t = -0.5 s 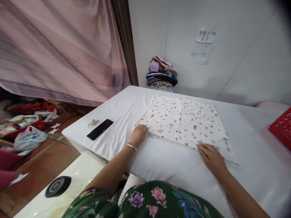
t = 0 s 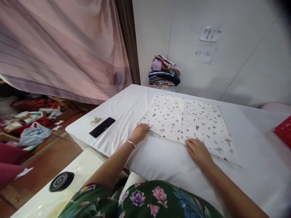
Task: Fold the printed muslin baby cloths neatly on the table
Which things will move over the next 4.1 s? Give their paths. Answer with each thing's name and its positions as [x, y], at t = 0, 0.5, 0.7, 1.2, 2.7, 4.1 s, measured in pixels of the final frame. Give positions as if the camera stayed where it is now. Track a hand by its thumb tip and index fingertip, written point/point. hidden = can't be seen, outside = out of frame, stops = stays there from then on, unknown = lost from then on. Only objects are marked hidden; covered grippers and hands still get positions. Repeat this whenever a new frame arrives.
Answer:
white printed muslin cloth: [186, 119] [183, 122] [183, 122] [179, 119] [177, 119] [175, 119]
left hand: [148, 130]/[151, 129] [137, 130]/[141, 126] [135, 129]/[134, 127] [138, 131]/[134, 132] [136, 128]/[135, 128] [135, 126]/[134, 128]
right hand: [188, 146]/[185, 142] [155, 135]/[154, 134] [147, 132]/[146, 132] [142, 124]/[141, 126] [141, 127]/[138, 125] [137, 129]/[135, 131]

